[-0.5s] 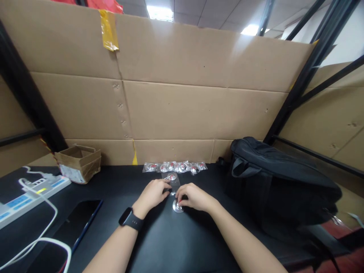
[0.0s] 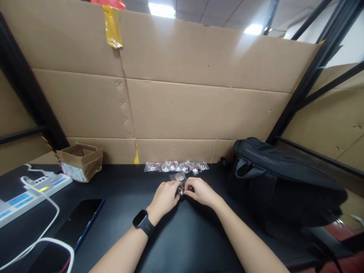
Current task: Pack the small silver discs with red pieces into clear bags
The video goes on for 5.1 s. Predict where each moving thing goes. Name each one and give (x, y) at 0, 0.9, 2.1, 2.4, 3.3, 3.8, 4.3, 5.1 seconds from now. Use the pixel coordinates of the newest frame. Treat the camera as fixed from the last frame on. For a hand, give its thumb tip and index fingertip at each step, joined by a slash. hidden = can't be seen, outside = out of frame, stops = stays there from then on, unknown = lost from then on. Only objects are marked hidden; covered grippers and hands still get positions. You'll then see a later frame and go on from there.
silver disc with red piece: (182, 192) (181, 189) (199, 193) stops
clear bag with silver disc: (179, 178) (179, 179) (179, 187) (166, 184) (169, 194) (168, 184) (171, 182) (156, 181)
left hand: (178, 193)/(182, 190) (179, 197)/(182, 180) (170, 179)/(172, 175) (164, 173)/(161, 172) (170, 201)/(174, 188) (165, 175)/(165, 176) (166, 170)/(167, 168) (151, 162)/(148, 161)
right hand: (185, 192)/(186, 192) (185, 189)/(185, 189) (202, 198)/(197, 192) stops

